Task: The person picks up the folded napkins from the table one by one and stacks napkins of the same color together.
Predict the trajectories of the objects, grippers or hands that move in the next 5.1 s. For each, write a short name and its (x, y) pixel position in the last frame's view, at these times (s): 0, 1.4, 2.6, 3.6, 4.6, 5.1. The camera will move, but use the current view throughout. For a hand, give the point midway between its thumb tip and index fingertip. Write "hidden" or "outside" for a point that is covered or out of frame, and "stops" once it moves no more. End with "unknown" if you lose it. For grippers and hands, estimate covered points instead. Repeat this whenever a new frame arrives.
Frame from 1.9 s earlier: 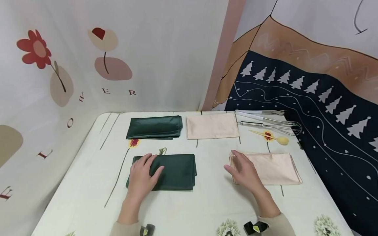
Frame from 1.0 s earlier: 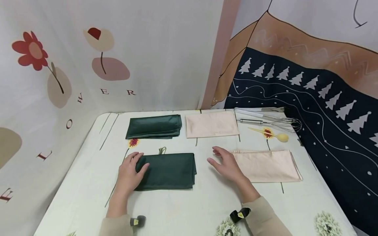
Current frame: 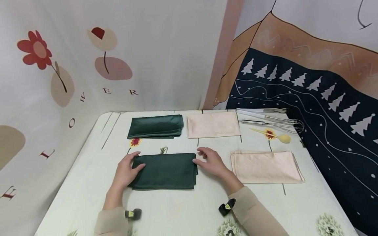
dark green folded napkin: (164, 171) (164, 173) (164, 169) (163, 160) (160, 140) (156, 132)
left hand: (136, 158) (129, 162) (134, 169) (133, 164) (130, 143) (125, 134)
right hand: (190, 155) (188, 160) (188, 169) (185, 158) (179, 137) (175, 129)

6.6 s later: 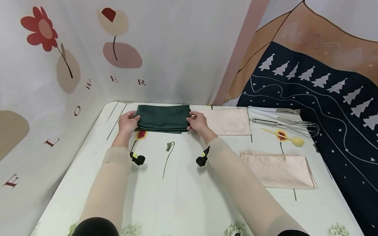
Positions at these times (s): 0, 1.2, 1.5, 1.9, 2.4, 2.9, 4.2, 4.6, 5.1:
left hand: (132, 113) (135, 126) (143, 128) (154, 133) (166, 139) (175, 144) (202, 149) (213, 152) (226, 153)
right hand: (182, 116) (189, 124) (195, 124) (201, 129) (212, 135) (221, 140) (257, 147) (268, 150) (285, 151)

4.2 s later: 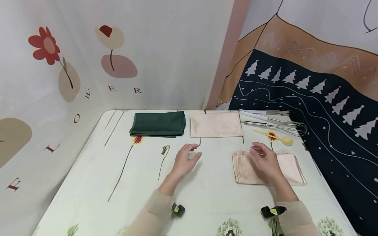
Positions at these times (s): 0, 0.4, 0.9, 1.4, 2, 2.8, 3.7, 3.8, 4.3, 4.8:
left hand: (195, 150) (206, 153) (218, 153) (226, 155) (232, 154) (236, 164) (231, 158) (232, 159) (237, 166) (234, 172)
right hand: (247, 147) (257, 149) (274, 150) (291, 151) (292, 155) (286, 165) (284, 164) (283, 165) (288, 167) (285, 177)

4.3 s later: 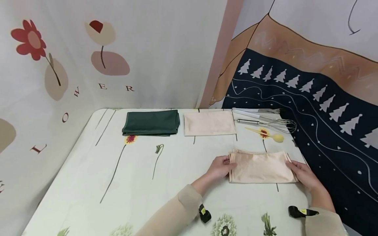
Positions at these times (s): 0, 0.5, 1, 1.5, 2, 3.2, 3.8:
pale pink folded napkin: (262, 167) (261, 170) (263, 170) (261, 171) (252, 160) (221, 130) (214, 122)
left hand: (231, 164) (229, 169) (234, 170) (230, 168) (222, 157) (193, 129) (187, 121)
right hand: (279, 163) (277, 173) (277, 173) (278, 178) (270, 164) (239, 131) (230, 120)

